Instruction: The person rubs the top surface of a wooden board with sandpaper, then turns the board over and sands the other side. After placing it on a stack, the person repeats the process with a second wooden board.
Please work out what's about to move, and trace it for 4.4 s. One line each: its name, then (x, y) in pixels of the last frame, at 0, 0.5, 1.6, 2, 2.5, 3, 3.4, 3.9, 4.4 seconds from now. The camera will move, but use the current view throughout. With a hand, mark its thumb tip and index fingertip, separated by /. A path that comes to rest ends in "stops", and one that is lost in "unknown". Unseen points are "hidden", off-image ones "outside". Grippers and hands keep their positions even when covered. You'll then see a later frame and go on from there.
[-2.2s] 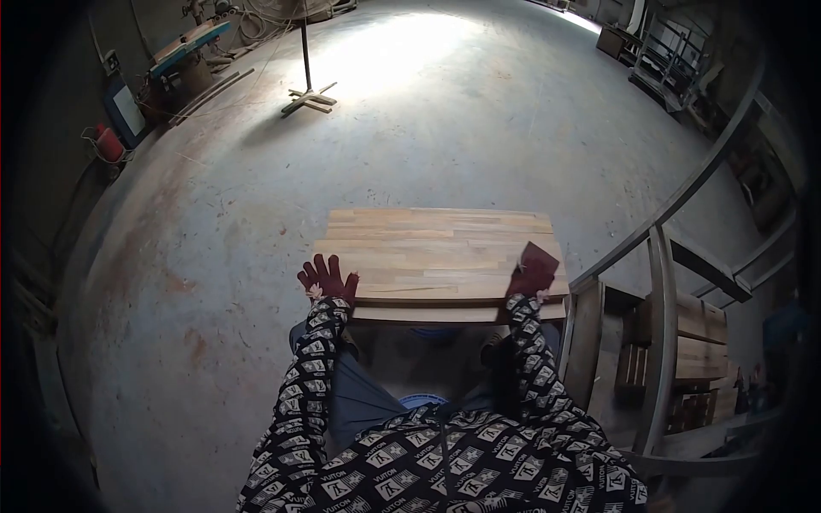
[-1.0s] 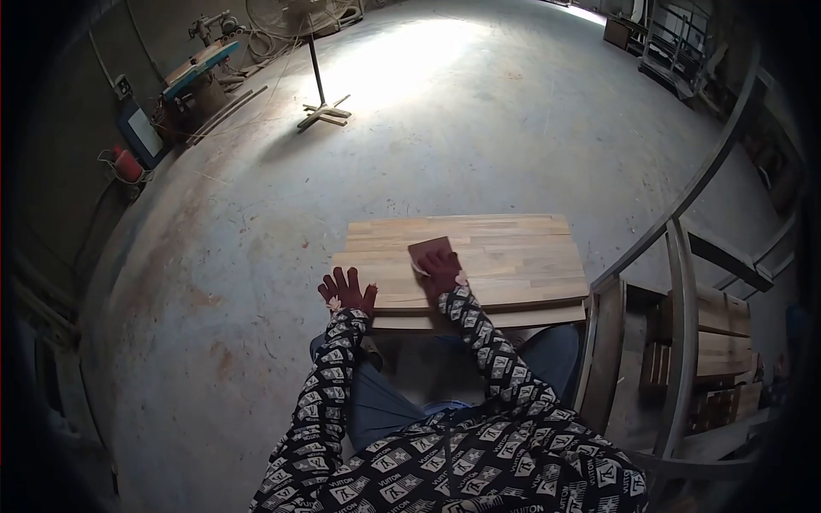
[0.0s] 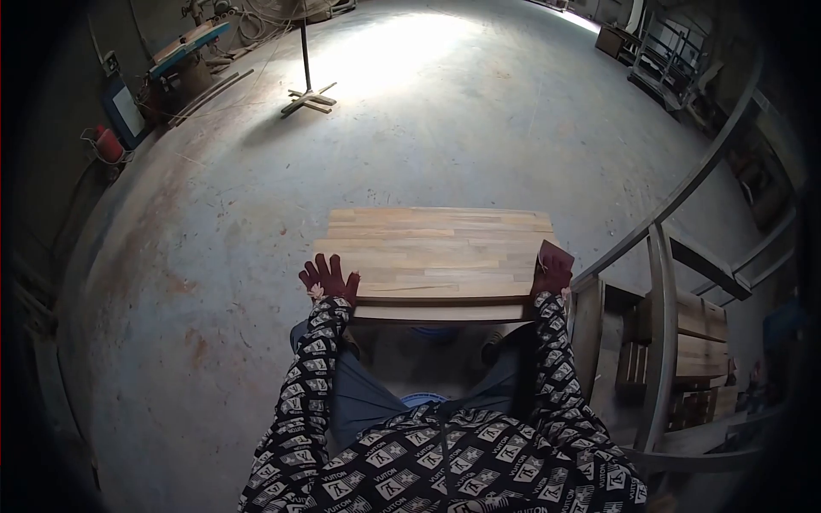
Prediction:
dark red sandpaper sheet: (554, 260) (433, 280) (553, 270) (415, 282) (493, 268) (534, 274) (403, 284) (555, 271) (412, 270)
left hand: (355, 277)/(334, 257) (354, 278)/(333, 258) (354, 276)/(334, 257) (353, 277)/(334, 257) (353, 277)/(334, 257) (354, 276)/(335, 258) (353, 277)/(334, 257) (355, 278)/(334, 258) (425, 300)/(427, 263)
right hand: (530, 270)/(539, 255) (430, 305)/(427, 281) (525, 280)/(538, 266) (414, 307)/(411, 283) (469, 286)/(482, 269) (513, 291)/(518, 273) (405, 309)/(401, 286) (531, 282)/(539, 268) (413, 297)/(407, 272)

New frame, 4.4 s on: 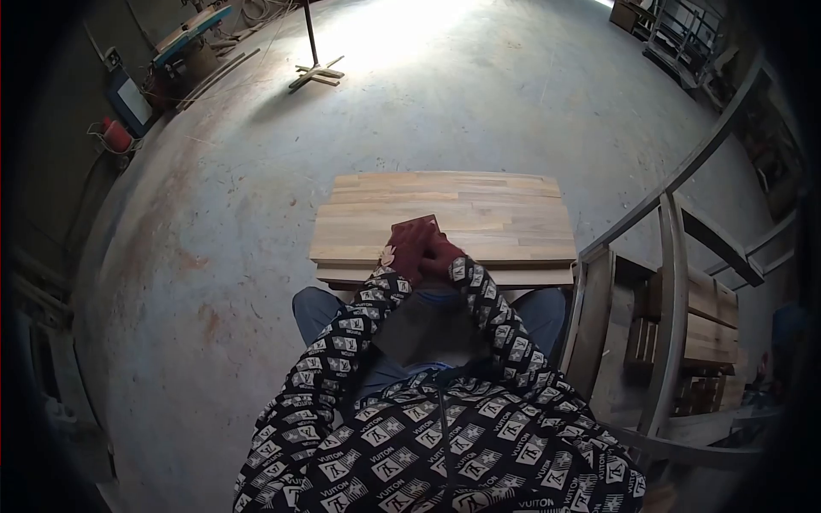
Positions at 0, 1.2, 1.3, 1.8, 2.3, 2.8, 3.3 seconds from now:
dark red sandpaper sheet: (416, 233) (453, 213) (481, 221) (366, 208) (343, 211) (474, 224) (343, 221)
left hand: (429, 264)/(430, 226) (464, 233)/(462, 219) (492, 248)/(496, 224) (393, 215)/(379, 202) (375, 216)/(367, 208) (496, 243)/(489, 219) (372, 216)/(364, 209)
right hand: (416, 261)/(411, 236) (510, 223)/(515, 215) stops

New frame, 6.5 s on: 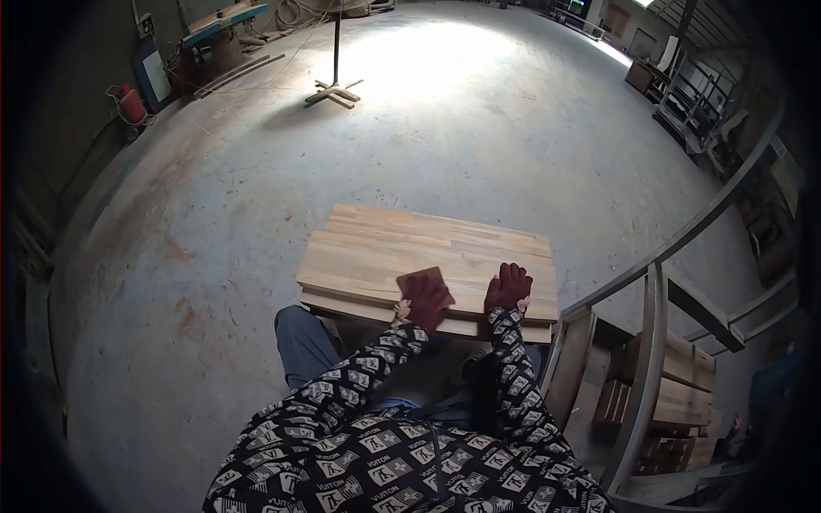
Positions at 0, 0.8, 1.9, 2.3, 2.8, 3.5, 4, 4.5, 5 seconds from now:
dark red sandpaper sheet: (425, 289) (447, 288) (352, 243) (457, 264) (320, 251) (312, 254) (438, 271) (406, 258) (323, 249)
left hand: (436, 306)/(438, 287) (459, 310)/(460, 285) (378, 255)/(378, 242) (468, 279)/(466, 258) (349, 251)/(344, 241) (338, 258)/(338, 248) (450, 293)/(450, 267) (425, 274)/(417, 257) (352, 257)/(352, 246)

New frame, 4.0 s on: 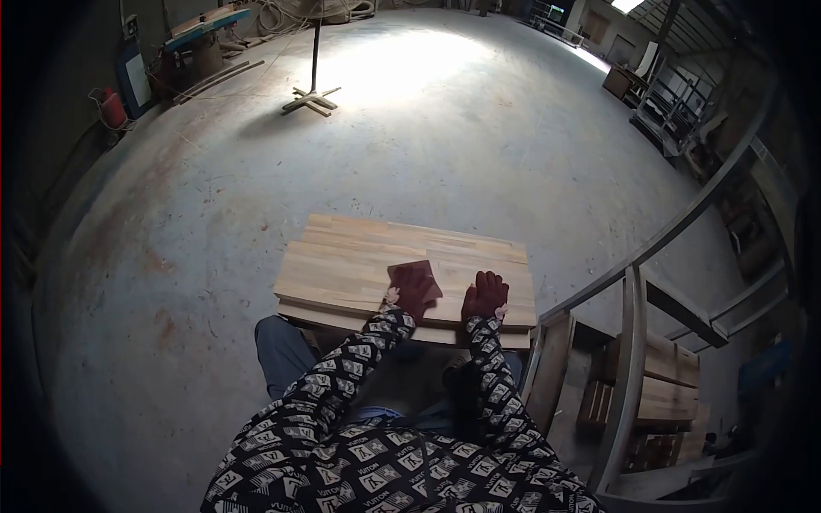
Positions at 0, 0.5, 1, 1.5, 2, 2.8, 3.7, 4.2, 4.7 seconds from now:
dark red sandpaper sheet: (414, 281) (383, 269) (299, 260) (429, 286) (358, 270) (386, 296) (423, 313) (296, 283) (333, 292)
left hand: (427, 303)/(427, 277) (402, 284)/(393, 267) (328, 268)/(328, 257) (440, 306)/(441, 280) (379, 280)/(374, 266) (402, 315)/(397, 292) (434, 333)/(437, 307) (323, 287)/(319, 277) (355, 312)/(349, 287)

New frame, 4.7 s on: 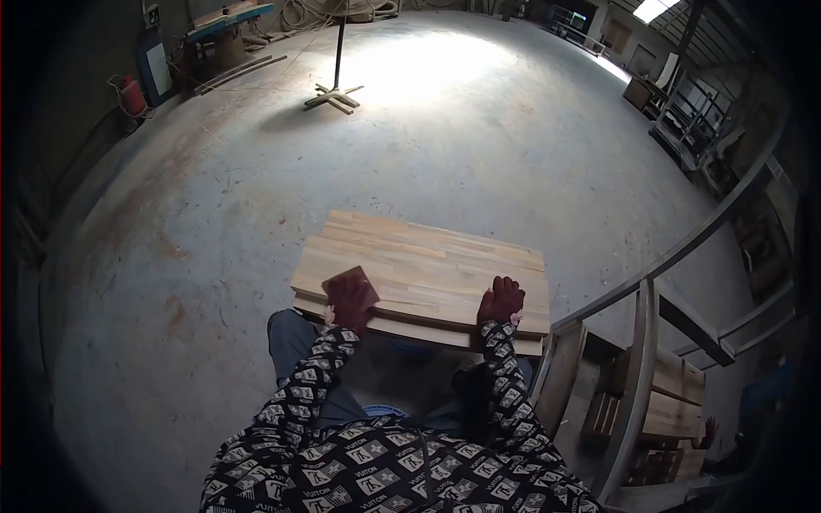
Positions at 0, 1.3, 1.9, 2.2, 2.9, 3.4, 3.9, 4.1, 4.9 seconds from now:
dark red sandpaper sheet: (350, 289) (433, 311) (393, 286) (409, 302) (428, 307) (383, 281) (316, 275) (349, 272) (366, 274)
left hand: (371, 310)/(367, 285) (441, 333)/(447, 309) (409, 306)/(410, 285) (417, 326)/(428, 298) (436, 326)/(442, 304) (400, 299)/(398, 280) (340, 286)/(338, 271) (374, 288)/(371, 272) (388, 290)/(384, 272)

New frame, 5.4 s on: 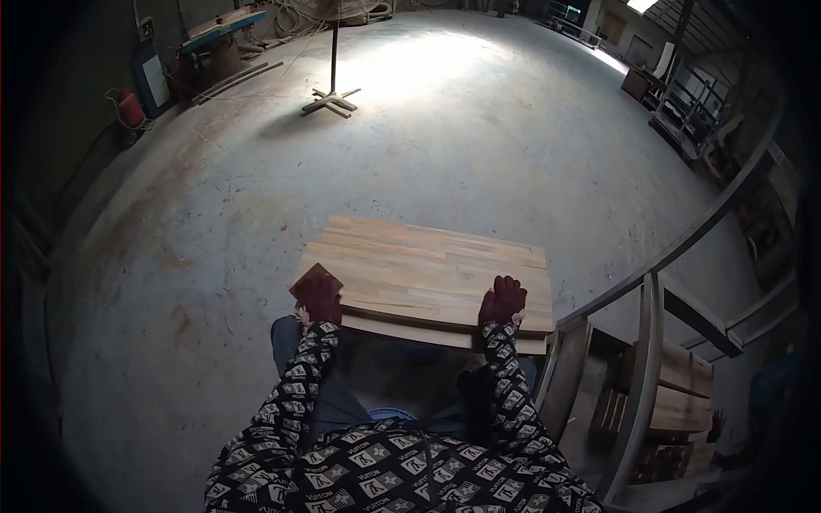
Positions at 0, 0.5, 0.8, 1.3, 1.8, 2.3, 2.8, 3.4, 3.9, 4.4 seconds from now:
dark red sandpaper sheet: (316, 286) (415, 312) (296, 290) (419, 313) (398, 290) (313, 272) (414, 306) (430, 311) (312, 283) (359, 288)
left hand: (346, 298)/(342, 283) (427, 334)/(430, 308) (325, 300)/(316, 281) (428, 337)/(434, 314) (414, 308)/(411, 288) (341, 284)/(338, 268) (424, 326)/(428, 300) (441, 329)/(444, 304) (343, 287)/(335, 275) (381, 309)/(376, 284)

